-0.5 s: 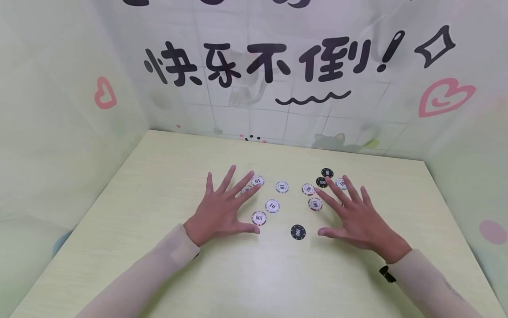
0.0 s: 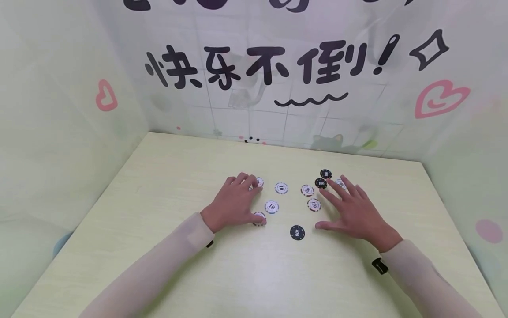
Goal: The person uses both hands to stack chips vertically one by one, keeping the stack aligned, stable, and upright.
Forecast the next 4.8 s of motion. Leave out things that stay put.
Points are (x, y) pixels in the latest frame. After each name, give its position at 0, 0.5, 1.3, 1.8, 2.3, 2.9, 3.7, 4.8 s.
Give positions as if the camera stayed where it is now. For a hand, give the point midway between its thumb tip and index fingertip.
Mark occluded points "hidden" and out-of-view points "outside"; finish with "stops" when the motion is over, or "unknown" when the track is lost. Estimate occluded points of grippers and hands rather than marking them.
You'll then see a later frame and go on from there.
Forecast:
white and red 100 poker chip: (314, 204) (314, 204) (314, 204) (314, 204) (313, 204) (300, 203) (282, 206) (280, 207)
left hand: (256, 205) (257, 210) (263, 207) (264, 208) (268, 210) stops
right hand: (312, 208) (310, 208) (306, 205) (308, 206) (306, 205) (293, 205) (275, 206) (282, 208)

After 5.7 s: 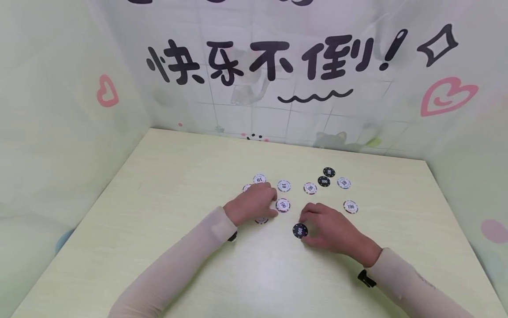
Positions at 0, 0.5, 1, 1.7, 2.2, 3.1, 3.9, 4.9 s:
black 100 poker chip: (300, 231) (300, 230) (300, 226) (297, 220) (293, 215) (289, 206) (285, 202) (284, 202)
right hand: (294, 231) (293, 230) (292, 226) (289, 221) (286, 216) (282, 207) (279, 202) (279, 203)

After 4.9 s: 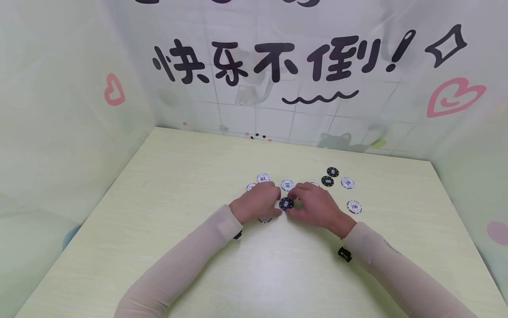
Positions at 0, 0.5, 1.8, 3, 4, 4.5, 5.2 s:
white and red 100 poker chip: (354, 207) hidden (354, 207) (352, 202) (342, 198) (335, 197) (322, 198)
right hand: (281, 204) (302, 203) (347, 206) (345, 205) (335, 200) (328, 200) (316, 201)

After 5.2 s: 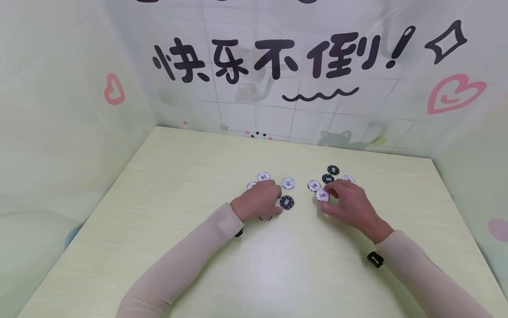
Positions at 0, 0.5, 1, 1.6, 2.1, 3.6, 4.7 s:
white and red 100 poker chip: (322, 195) (314, 195) (305, 196) (295, 197) (290, 200) stops
right hand: (316, 199) (308, 198) (298, 198) (288, 199) (284, 201) (281, 203) (324, 186)

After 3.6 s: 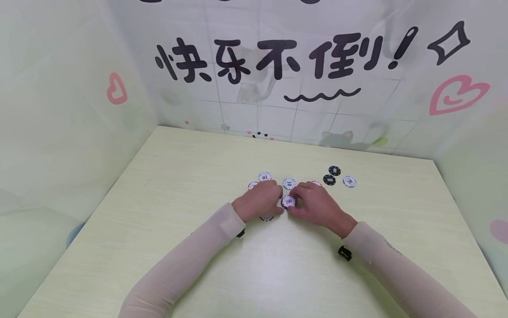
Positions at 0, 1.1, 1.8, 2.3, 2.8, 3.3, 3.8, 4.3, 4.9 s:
white and blue 10 poker chip: (350, 181) hidden (349, 181) (348, 180) (350, 180) (346, 184) (341, 186) (332, 187) (320, 191)
right hand: (283, 203) (326, 186) (343, 181) (342, 182) (342, 182) (339, 186) (334, 187) (326, 189) (314, 194)

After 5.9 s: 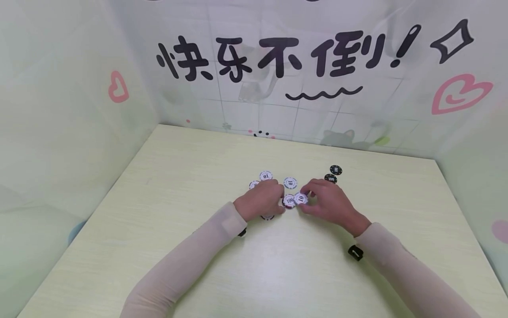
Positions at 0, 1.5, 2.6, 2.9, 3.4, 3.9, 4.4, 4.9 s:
white and blue 10 poker chip: (301, 199) (290, 199) stops
white and red 100 poker chip: (268, 217) (268, 217) (268, 217) (267, 213) (268, 212) (271, 211) (273, 208) (276, 204)
left hand: (275, 206) (274, 206) (255, 215) (256, 214) (256, 215) (256, 215) (260, 212) (265, 207)

